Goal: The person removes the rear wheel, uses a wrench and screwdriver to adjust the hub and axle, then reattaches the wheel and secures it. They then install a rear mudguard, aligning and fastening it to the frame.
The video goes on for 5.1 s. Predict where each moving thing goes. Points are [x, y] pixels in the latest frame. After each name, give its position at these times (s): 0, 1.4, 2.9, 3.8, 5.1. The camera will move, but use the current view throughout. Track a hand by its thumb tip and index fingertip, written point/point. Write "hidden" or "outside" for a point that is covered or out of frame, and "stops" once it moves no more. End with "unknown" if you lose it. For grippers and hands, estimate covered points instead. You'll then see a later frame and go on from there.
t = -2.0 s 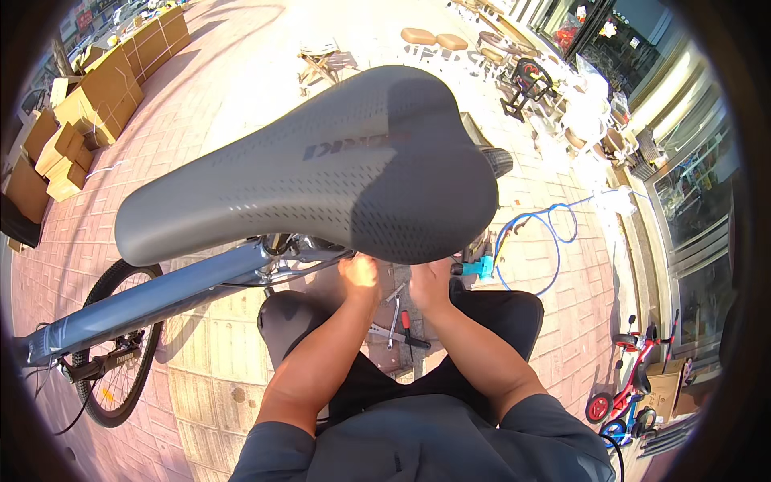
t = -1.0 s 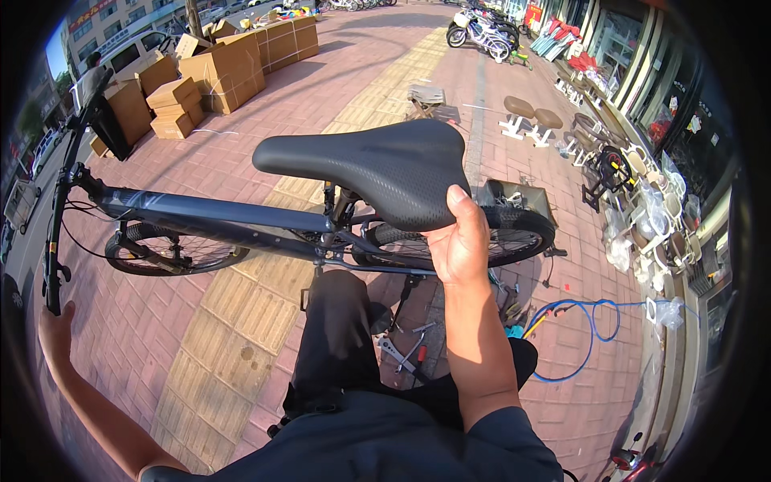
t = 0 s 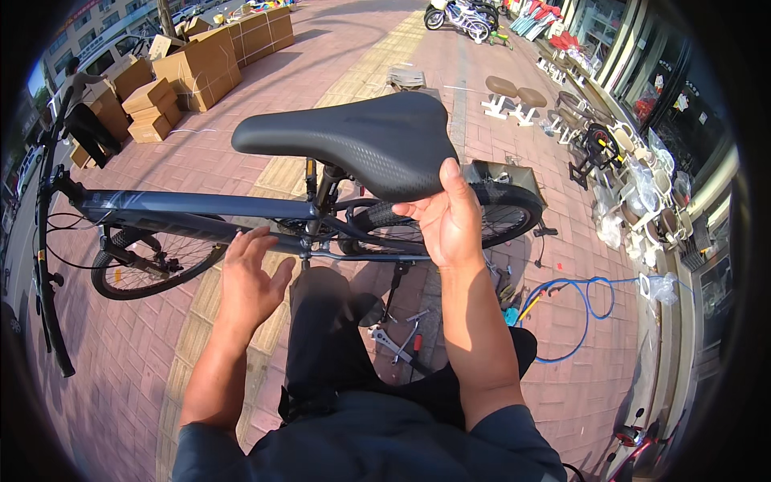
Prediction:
dark blue mountain bicycle: [301, 214] [319, 225] [313, 227] [300, 221] [312, 220]
metal hex key: [408, 336] [408, 336] [408, 336] [408, 336] [420, 368]
left hand: [287, 265]/[273, 243] [434, 215]/[413, 185] [423, 209]/[406, 180] [416, 219]/[402, 185] [423, 238]/[405, 204]
right hand: [451, 162]/[409, 158] [485, 216]/[486, 213] [451, 328]/[452, 332] [437, 342]/[440, 345] [426, 380]/[429, 377]

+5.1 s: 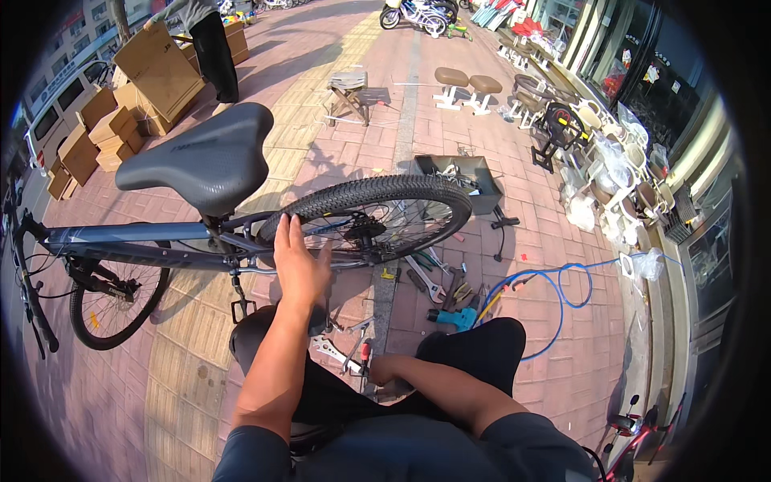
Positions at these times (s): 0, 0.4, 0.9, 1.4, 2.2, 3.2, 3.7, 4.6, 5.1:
metal hex key: [365, 374] [406, 322] [434, 274] [419, 256] [413, 264] [407, 284] [405, 285] [398, 260] [397, 256]
left hand: [326, 246]/[302, 214] [407, 310]/[408, 305] [387, 264]/[387, 270] [377, 261]/[379, 265] stops
right hand: [375, 385]/[380, 382] [407, 332]/[403, 330] [431, 279]/[427, 277] [419, 276]/[418, 272] [412, 273]/[411, 269] [395, 262]/[395, 268] [392, 279]/[393, 282] [386, 268]/[383, 265] [383, 268]/[384, 267]

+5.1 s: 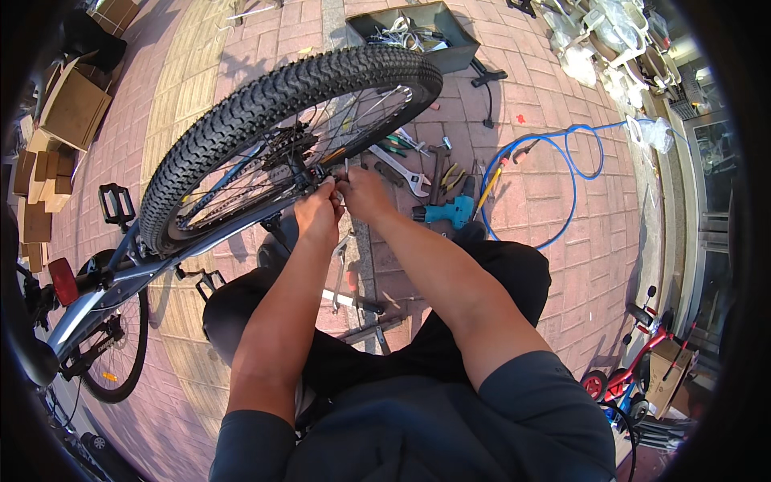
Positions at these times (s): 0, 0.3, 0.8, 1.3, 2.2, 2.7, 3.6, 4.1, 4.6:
metal hex key: [346, 171] [347, 172] [347, 178] [345, 176] [347, 177] [349, 176] [353, 179] [357, 183] [365, 168]
left hand: [330, 178]/[332, 187] [329, 177]/[331, 187] [328, 175]/[334, 188] [329, 176]/[334, 188] [334, 178]/[339, 191] [337, 178]/[339, 189] [340, 175]/[343, 190] [350, 173]/[351, 182] [352, 168]/[354, 185]
right hand: [336, 185]/[338, 181] [336, 186]/[342, 185] [341, 184]/[344, 188] [347, 174]/[353, 182] [352, 182]/[341, 173] [349, 180]/[346, 179] [354, 180]/[361, 171] [363, 194]/[368, 171] [379, 188]/[383, 182]

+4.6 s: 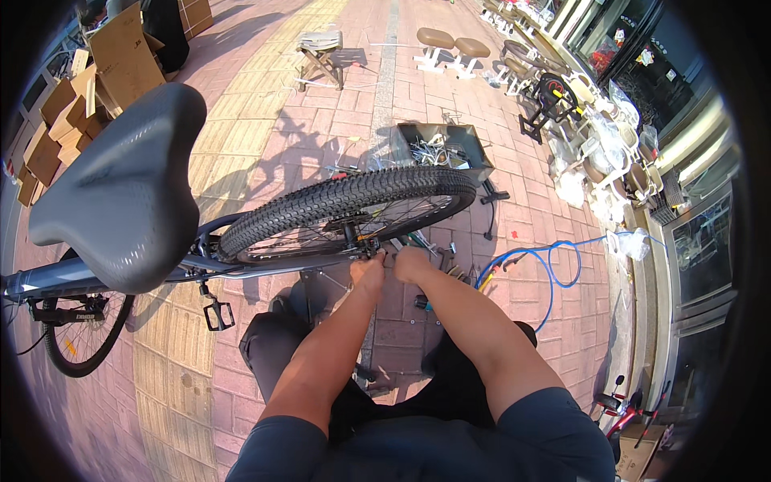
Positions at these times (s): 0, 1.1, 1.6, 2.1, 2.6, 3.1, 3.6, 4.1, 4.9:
dark blue mountain bicycle: [193, 265] [193, 265] [173, 236] [163, 246] [183, 265] stops
blue air hose with yellow inflator end: [516, 265] [516, 265] [516, 265] [516, 265] [516, 265] [504, 275] [502, 274] [505, 262] [507, 305]
left hand: [381, 250]/[378, 264] [184, 280]/[166, 253] unknown
right hand: [399, 271]/[401, 268] [383, 325]/[388, 323] [392, 315]/[395, 314] [388, 321]/[389, 318] [382, 338]/[384, 338] [467, 310]/[467, 312] [469, 309]/[470, 310] [474, 271]/[470, 266] [424, 316]/[431, 304]

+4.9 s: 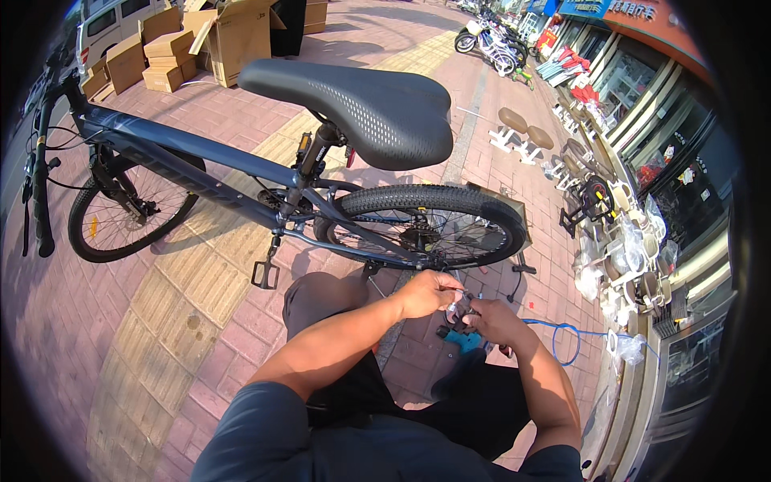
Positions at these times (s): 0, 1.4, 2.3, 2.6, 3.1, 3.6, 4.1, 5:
blue air hose with yellow inflator end: [530, 325] [526, 285] [523, 297] [523, 290] [519, 287] [527, 286] stops
left hand: [458, 297]/[463, 293] [428, 245]/[428, 246] [406, 212]/[411, 216] [406, 218]/[410, 223] [408, 214]/[412, 221] [408, 216]/[411, 220] [402, 216]/[407, 222] [403, 230]/[412, 229]
right hand: [466, 319]/[472, 314] [445, 273]/[452, 284] [443, 286]/[448, 292] [440, 288]/[445, 292] [437, 290]/[440, 288] [435, 291]/[438, 290] [434, 292]/[436, 289] [449, 274]/[453, 281]

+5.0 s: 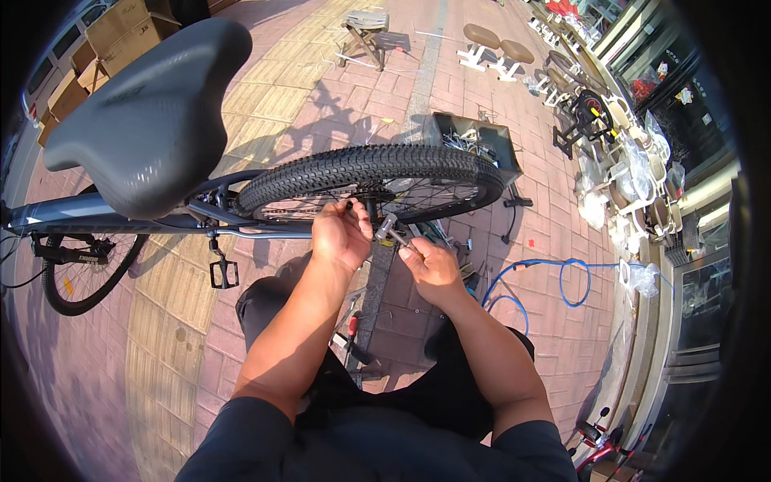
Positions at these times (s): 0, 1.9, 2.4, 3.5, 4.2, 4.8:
dark blue mountain bicycle: [199, 214] [195, 220] [190, 211] [189, 210] [153, 211] [147, 212]
blue air hose with yellow inflator end: [499, 280] [488, 291] [377, 285] [359, 294] [353, 295] [348, 296]
left hand: [340, 201]/[347, 200] [314, 140]/[312, 149] [352, 130]/[348, 128] [335, 139]/[341, 132] [315, 183]/[306, 152] [314, 178]/[307, 153]
right hand: [403, 249]/[413, 254] [353, 201]/[358, 211] [341, 201]/[328, 207] [329, 202]/[321, 201] [323, 203]/[314, 198] [321, 201]/[318, 204]

